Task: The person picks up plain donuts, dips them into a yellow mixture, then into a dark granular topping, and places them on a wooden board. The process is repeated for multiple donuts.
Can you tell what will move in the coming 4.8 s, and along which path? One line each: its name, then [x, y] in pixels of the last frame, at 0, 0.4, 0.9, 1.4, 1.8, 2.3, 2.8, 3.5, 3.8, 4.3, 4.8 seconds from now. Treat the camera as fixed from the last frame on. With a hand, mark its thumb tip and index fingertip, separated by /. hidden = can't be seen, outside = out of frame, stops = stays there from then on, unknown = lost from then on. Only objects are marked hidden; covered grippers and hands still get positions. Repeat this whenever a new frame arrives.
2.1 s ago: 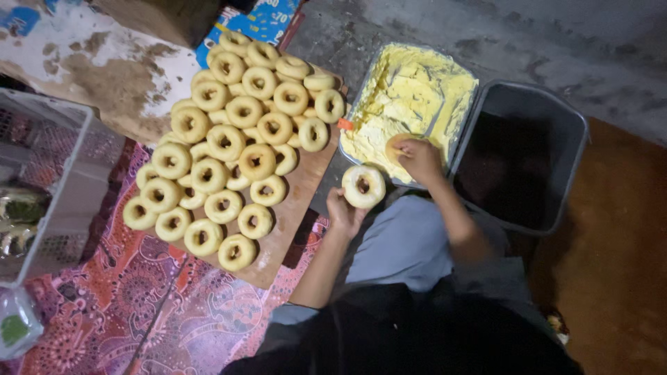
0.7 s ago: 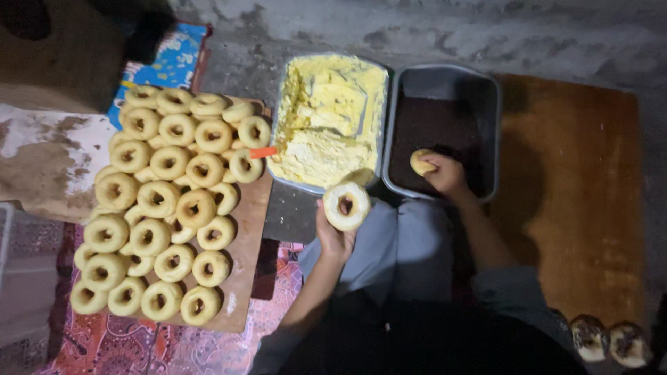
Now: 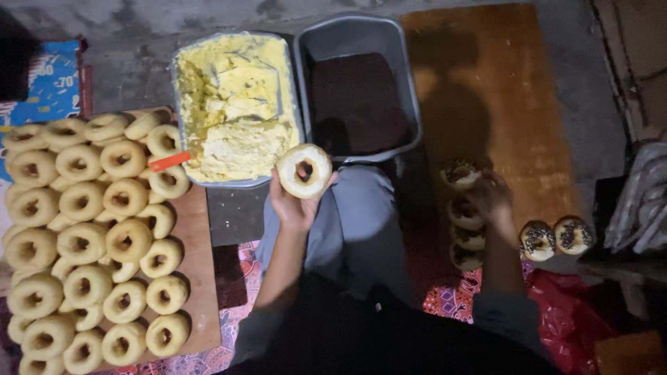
donut with chocolate sprinkles: [461, 174] [460, 198] stops
donut with chocolate sprinkles: [304, 171] [313, 180] [352, 198] [356, 128] [414, 146] [462, 171] [458, 176] stops
left hand: [269, 172]/[297, 163] [280, 177]/[309, 166] [320, 177]/[342, 174] [315, 171]/[333, 167] [312, 173]/[331, 168] [314, 172]/[333, 165] [314, 172]/[333, 164] [310, 176]/[328, 167] [310, 176]/[328, 168] [309, 173]/[328, 163] [188, 247]/[196, 246]
right hand: [480, 180]/[479, 171] [483, 198]/[491, 186] [360, 177]/[343, 171] [353, 134]/[351, 122] [436, 140]/[424, 132] [467, 182]/[474, 172] [463, 193]/[484, 177] [445, 191]/[480, 166] [444, 184]/[480, 154] [415, 192]/[441, 172] [370, 220]/[378, 194]

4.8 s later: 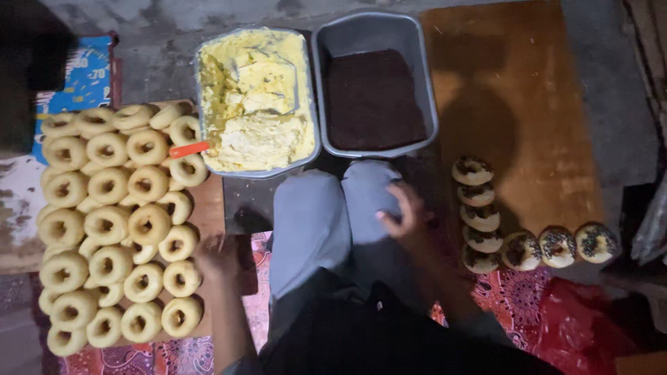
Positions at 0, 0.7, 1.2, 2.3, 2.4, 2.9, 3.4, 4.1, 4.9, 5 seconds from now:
golden ring donut: [181, 316] [181, 316] [181, 316] [179, 308] [178, 289] [255, 254] [228, 247] [243, 210] [237, 195] [237, 194]
golden ring donut: [181, 278] [181, 278] [181, 278] [181, 278] [181, 278] [304, 215] [274, 212] [272, 117] [267, 134] [269, 141]
left hand: [203, 234]/[210, 233] [188, 288]/[195, 282] [184, 313]/[190, 308] [192, 291]/[187, 308] [188, 278]/[173, 299] [266, 243]/[254, 234] [230, 236]/[235, 230] [231, 208]/[250, 196] [224, 196]/[244, 181] [224, 196]/[243, 182]
right hand: [381, 214]/[390, 188] [464, 174]/[493, 159] [462, 170]/[496, 155] [396, 174]/[408, 157] [395, 173]/[407, 156] [293, 217]/[288, 192] [272, 243]/[254, 221] [266, 131]/[260, 114] [258, 154]/[244, 144] [260, 155]/[246, 143]

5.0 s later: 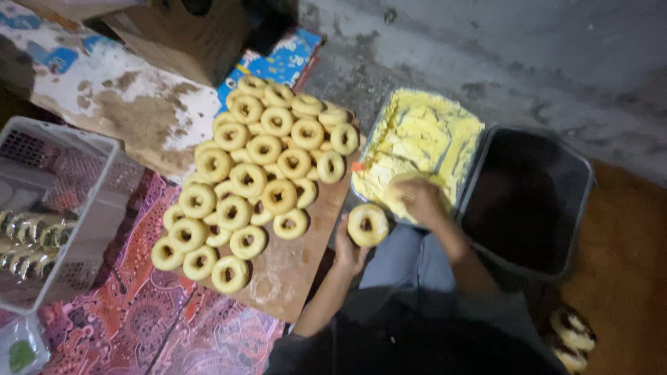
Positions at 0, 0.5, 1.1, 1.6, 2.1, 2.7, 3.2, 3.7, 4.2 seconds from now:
golden ring donut: [367, 225] [369, 229] [386, 247] [396, 263] [374, 250] [357, 243] [367, 250] [390, 258] [403, 263]
golden ring donut: [403, 191] [386, 206] [408, 236] [416, 263] [388, 253] [403, 191] [400, 227] [406, 264] [449, 252]
left hand: [343, 215]/[363, 212] [345, 222]/[369, 217] [365, 241]/[386, 231] [390, 282]/[391, 273] [361, 257]/[371, 236] [338, 240]/[355, 231] [346, 244]/[362, 236] [377, 254]/[389, 243] [381, 248]/[403, 248]
right hand: [395, 200]/[391, 185] [385, 229]/[383, 208] [407, 260]/[415, 238] [442, 263]/[427, 252] [389, 280]/[392, 252] [393, 205]/[389, 188] [396, 248]/[394, 222] [414, 289]/[418, 266] [427, 276]/[450, 243]

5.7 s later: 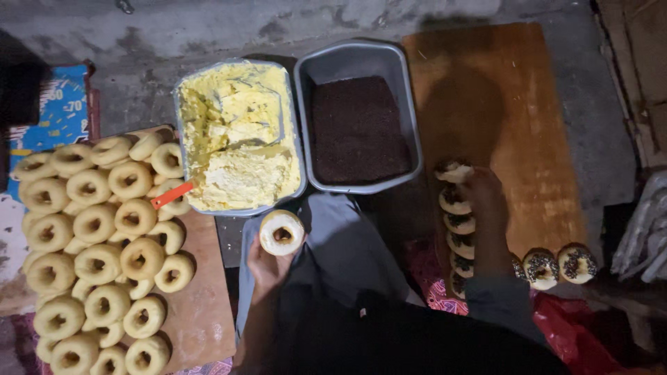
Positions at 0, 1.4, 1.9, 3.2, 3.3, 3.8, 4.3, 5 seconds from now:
golden ring donut: [281, 233] [367, 152] [463, 151] [447, 157] stops
left hand: [254, 234]/[276, 218] [265, 223]/[278, 210] [266, 224]/[282, 209] [269, 225]/[286, 209] [268, 225]/[284, 209] [269, 224]/[285, 210] [268, 226]/[283, 210] [181, 256]/[186, 254]
right hand: [464, 173]/[470, 166] [372, 141]/[363, 138] [484, 150]/[477, 141] [445, 182]/[469, 149] [448, 179]/[470, 149] [433, 161]/[459, 134] [419, 178]/[448, 161] [352, 238]/[355, 222]

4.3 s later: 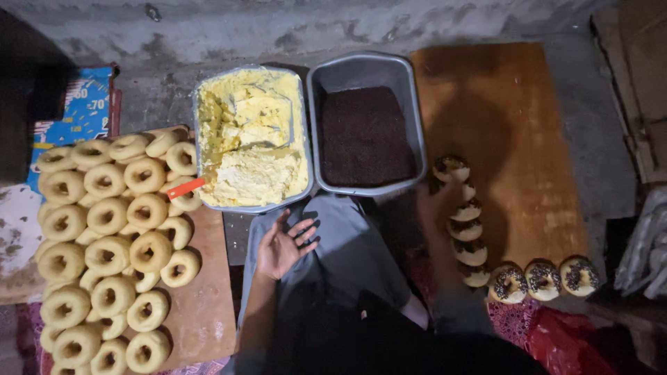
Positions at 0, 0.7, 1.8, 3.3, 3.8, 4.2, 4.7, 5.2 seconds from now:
golden ring donut: [147, 352] [147, 352] [146, 311] [220, 232] [229, 237] [233, 243] [235, 258] [247, 242]
golden ring donut: [147, 310] [147, 310] [156, 300] [236, 173] [237, 193] [224, 220] [240, 260] [249, 227]
left hand: [273, 223]/[289, 209] [187, 249]/[192, 248] [166, 293]/[139, 318] [200, 232]/[221, 214] [208, 236]/[229, 218] [213, 238]/[233, 220] [227, 246]/[237, 225] [230, 235]/[254, 218]
right hand: [424, 185]/[454, 170] [356, 240]/[359, 225] [244, 280]/[232, 266] [245, 185]/[233, 176] [245, 199]/[235, 185] [247, 226]/[229, 204] [256, 253]/[258, 238] [273, 253]/[265, 224]

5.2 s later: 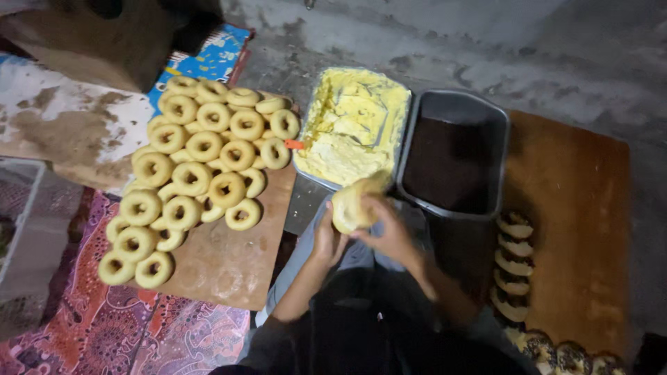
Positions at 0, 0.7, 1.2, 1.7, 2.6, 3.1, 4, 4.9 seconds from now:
golden ring donut: [346, 213] [369, 235] [356, 232] [358, 230] [392, 250] [434, 188] [534, 197] [532, 202]
golden ring donut: [364, 198] [444, 181] [547, 209] [535, 209] stops
left hand: [327, 203]/[348, 198] [350, 223]/[369, 223] [337, 220]/[358, 218] [339, 219]/[359, 217] [388, 221]/[391, 225] [359, 209]/[373, 211] [351, 204]/[373, 209] [358, 205]/[377, 208]
right hand: [360, 232]/[368, 204] [445, 189]/[441, 181] [558, 225]/[554, 216] [564, 234]/[568, 230] [418, 239]/[404, 235] [426, 195]/[427, 188] [552, 200]/[555, 199] [527, 196]/[552, 191]

